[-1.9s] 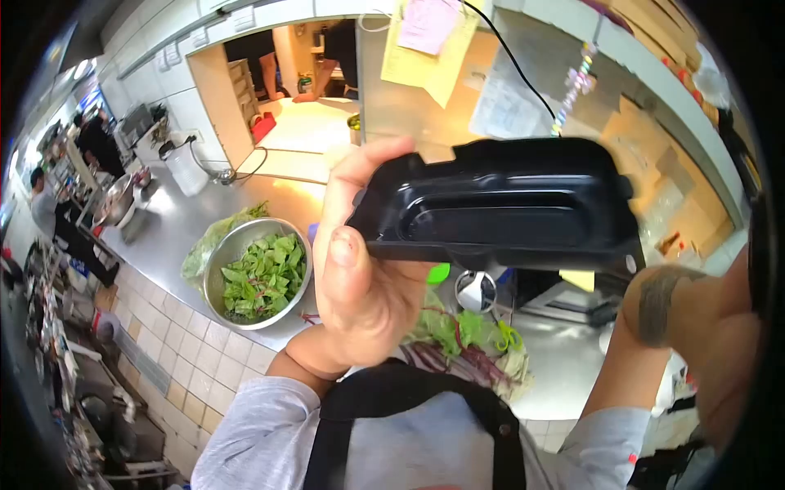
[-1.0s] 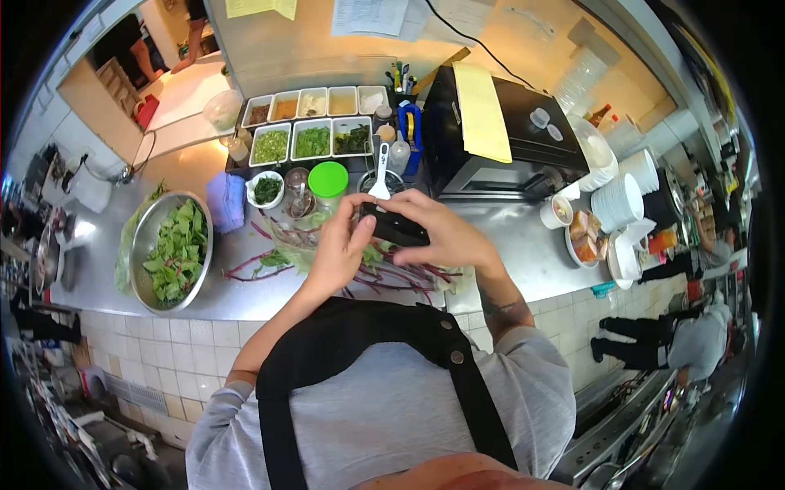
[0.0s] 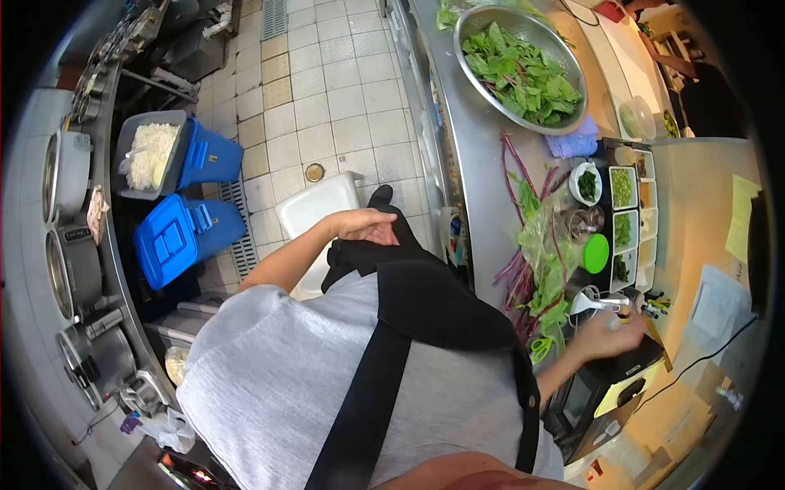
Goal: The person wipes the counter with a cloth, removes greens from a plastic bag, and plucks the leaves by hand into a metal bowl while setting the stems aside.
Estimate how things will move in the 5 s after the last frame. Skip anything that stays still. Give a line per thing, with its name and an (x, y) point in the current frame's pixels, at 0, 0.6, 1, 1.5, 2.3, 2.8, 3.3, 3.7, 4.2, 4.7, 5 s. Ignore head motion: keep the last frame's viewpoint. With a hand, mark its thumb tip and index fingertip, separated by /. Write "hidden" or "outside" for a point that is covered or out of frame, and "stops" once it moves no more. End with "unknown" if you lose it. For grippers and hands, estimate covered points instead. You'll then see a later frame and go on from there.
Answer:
white plastic stool: (318, 220) (323, 207) (330, 202) (359, 218) (410, 248) stops
metal colander bowl with leaves: (521, 70) (521, 70) (521, 70) (521, 70) (521, 70) (525, 72) (525, 52) (477, 20) (404, 0) (379, 12) (373, 43)
pale yellow wiping cloth: (514, 370) (514, 370) (514, 370) (514, 370) (514, 370) (514, 370) (520, 394) (559, 444) (500, 139) (485, 77) (514, 97)
left hand: (393, 215)/(388, 241) (339, 182)/(323, 177) (359, 181)/(341, 185) (371, 170)/(364, 177) (435, 33)/(446, 43) (472, 54)/(481, 60) (453, 39)/(472, 45) (396, 19)/(425, 26) (328, 16)/(357, 15) (307, 40)/(327, 33) (307, 69)/(321, 60)
right hand: (612, 303)/(628, 305) (467, 227)/(475, 204) (477, 257)/(486, 246) (473, 232)/(481, 225) (463, 234)/(480, 220) (529, 319)/(533, 320) (531, 407)/(532, 410) (560, 467)/(570, 461) (523, 119)/(538, 119) (459, 66)/(478, 53) (504, 80)/(517, 79)

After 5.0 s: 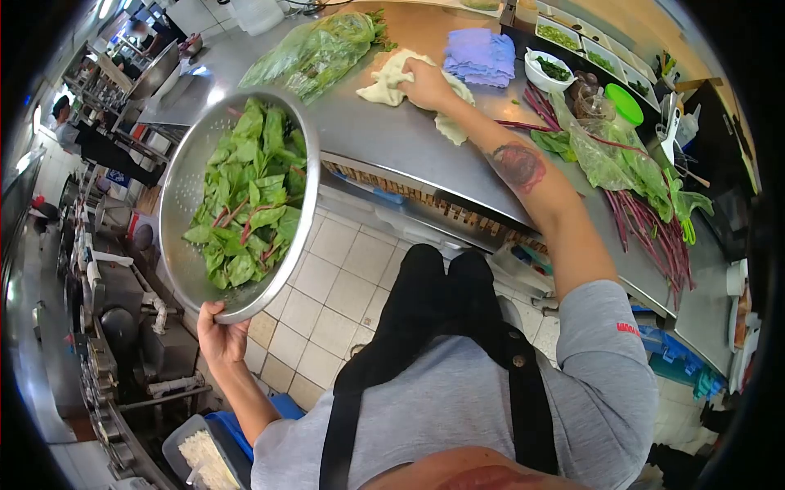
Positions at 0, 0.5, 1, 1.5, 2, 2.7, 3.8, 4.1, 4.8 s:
metal colander bowl with leaves: (240, 203) (272, 146) (328, 255) (375, 288) (410, 259) (422, 254) stops
pale yellow wiping cloth: (412, 88) (345, 243) (485, 161) (487, 146) (633, 271) (696, 315) stops
left hand: (218, 302)/(221, 277) (228, 280)/(237, 247) (279, 332)/(286, 312) (318, 341)/(327, 328) (377, 303)/(382, 299) (399, 300)/(394, 286) (398, 287)/(387, 274) (354, 266)/(335, 266) (291, 77)/(283, 76)
right hand: (385, 86)/(390, 74) (325, 168)/(299, 169) (483, 168)/(468, 141) (500, 148)/(469, 137) (665, 297)/(664, 255) (717, 228)/(737, 210) unknown

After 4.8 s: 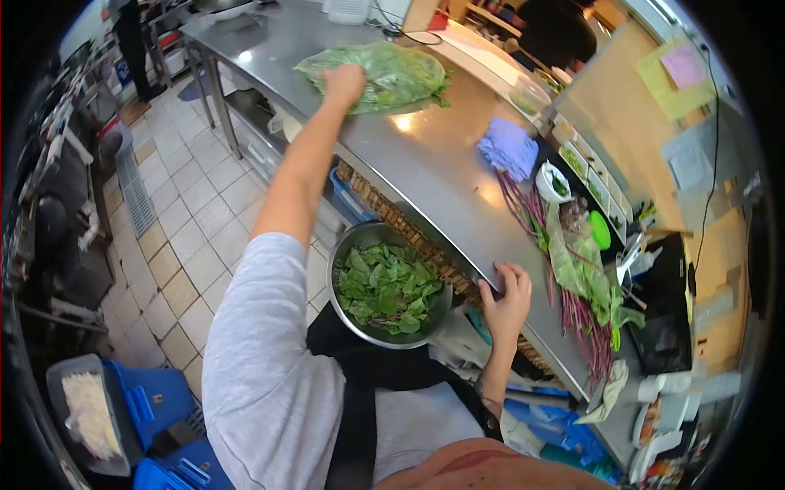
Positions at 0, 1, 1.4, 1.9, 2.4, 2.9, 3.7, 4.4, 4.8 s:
translucent green plastic bag: (378, 76) (420, 135) (428, 143) (424, 139) (434, 141) (439, 152) (443, 152) (440, 128) (441, 118)
bunch of red-stemmed leafy greens: (385, 77) (422, 142) (429, 152) (423, 145) (435, 147) (442, 159) (440, 159) (448, 156) (456, 142)
left hand: (363, 82)/(356, 77) (450, 113)/(447, 114) (448, 151)/(443, 138) (437, 147)/(432, 145) (457, 155)/(451, 158) (449, 140)/(453, 144) (260, 131)/(257, 135) (390, 85)/(396, 89) (393, 62)/(396, 66)
right hand: (485, 283)/(501, 267) (478, 198)/(485, 184) (474, 137)/(475, 137) (433, 170)/(439, 159) (459, 162)/(456, 155) (484, 161)/(483, 154) (548, 184)/(548, 178) (468, 207)/(471, 147) (480, 201)/(484, 145)

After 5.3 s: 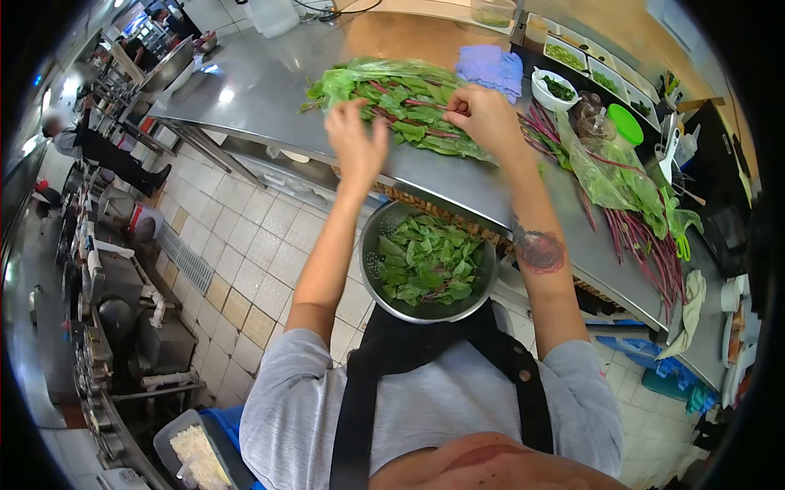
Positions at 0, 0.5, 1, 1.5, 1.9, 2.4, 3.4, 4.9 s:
translucent green plastic bag: (392, 81) (392, 81) (392, 81) (392, 81) (392, 81) (372, 67) (390, 92) (311, 93)
bunch of red-stemmed leafy greens: (408, 109) (408, 109) (408, 109) (408, 109) (408, 109) (419, 101) (415, 39) (404, 116)
left hand: (383, 121)/(360, 97) (431, 121)/(387, 74) (429, 128)/(374, 75) (433, 128)/(376, 77) (376, 100)/(342, 94) (319, 63)/(325, 69) (308, 76)/(304, 82) (448, 161)/(436, 141)
right hand: (446, 119)/(454, 112) (453, 91)/(460, 92) (464, 81)/(475, 84) (489, 95)/(496, 89) (467, 92)/(470, 86) (416, 99)/(385, 75) (436, 54)/(435, 10) (495, 141)/(497, 137)

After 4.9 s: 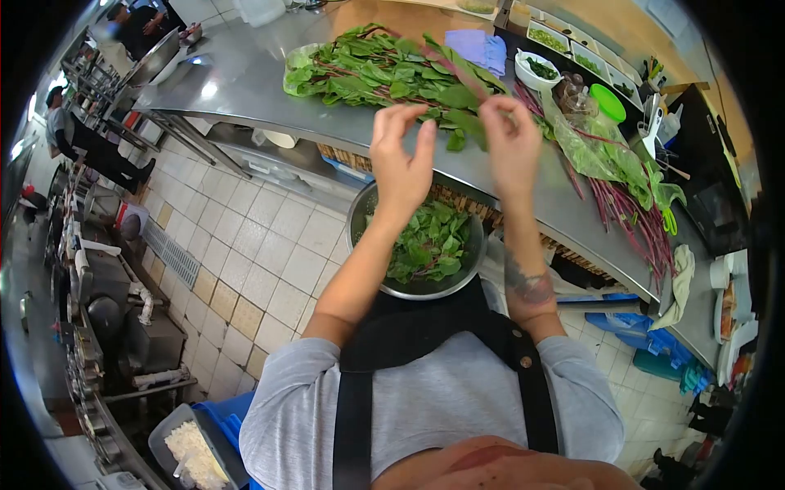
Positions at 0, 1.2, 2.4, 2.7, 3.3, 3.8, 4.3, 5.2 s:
red stem with leaves: (460, 73) (348, 142) (394, 160) (377, 159) (376, 162) (387, 197) (394, 202) (400, 170)
left hand: (436, 125)/(424, 108) (345, 173)/(365, 170) (383, 203)/(386, 205) (372, 195)/(380, 194) (358, 198)/(367, 199) (359, 216)/(361, 214) (385, 216)/(385, 216) (398, 196)/(401, 195)
right hand: (480, 107)/(482, 105) (401, 221)/(404, 209) (387, 188)/(389, 167) (386, 199)/(385, 190) (408, 237)/(407, 217) (422, 189)/(420, 176) (478, 151)/(470, 148) (425, 213)/(431, 202)

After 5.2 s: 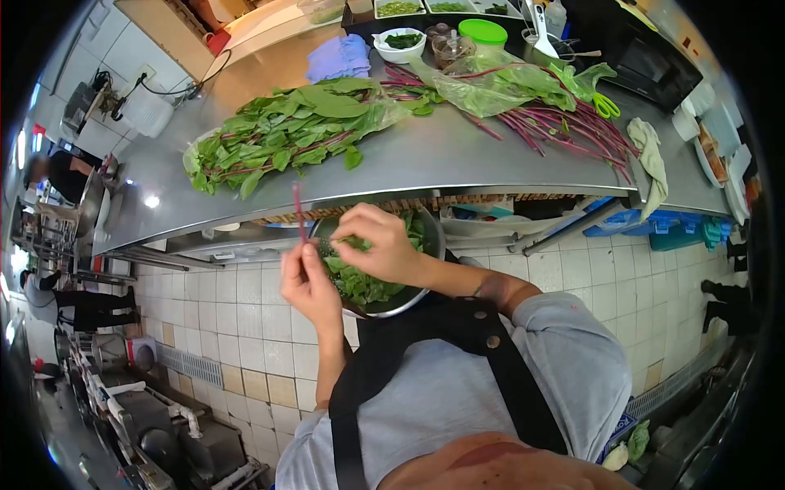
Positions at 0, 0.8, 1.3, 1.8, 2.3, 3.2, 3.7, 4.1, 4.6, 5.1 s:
red stem with leaves: (300, 220) (385, 81) hidden hidden hidden hidden hidden hidden hidden hidden
red stem with leaves: hidden hidden (298, 160) (287, 203) (317, 226) (284, 259) (236, 242) (263, 235) (270, 238) (250, 253)
red stem with leaves: hidden hidden hidden hidden (312, 156) (278, 112) (309, 148) stops
left hand: (310, 244)/(314, 241) (406, 107)/(397, 103) (337, 150)/(334, 135) (291, 216)/(286, 207) (317, 235)/(316, 227) (310, 272)/(303, 261) (270, 242)/(254, 233) (276, 240)/(276, 233) (287, 246)/(289, 239) (267, 248)/(261, 241)
right hand: (340, 247)/(339, 235) (395, 291)/(377, 272) (342, 102)/(334, 102) (341, 99)/(336, 90) (309, 173)/(301, 158) (278, 128)/(277, 111) (291, 266)/(283, 240) (339, 283)/(325, 285) (337, 259)/(314, 248) (347, 261)/(329, 261)

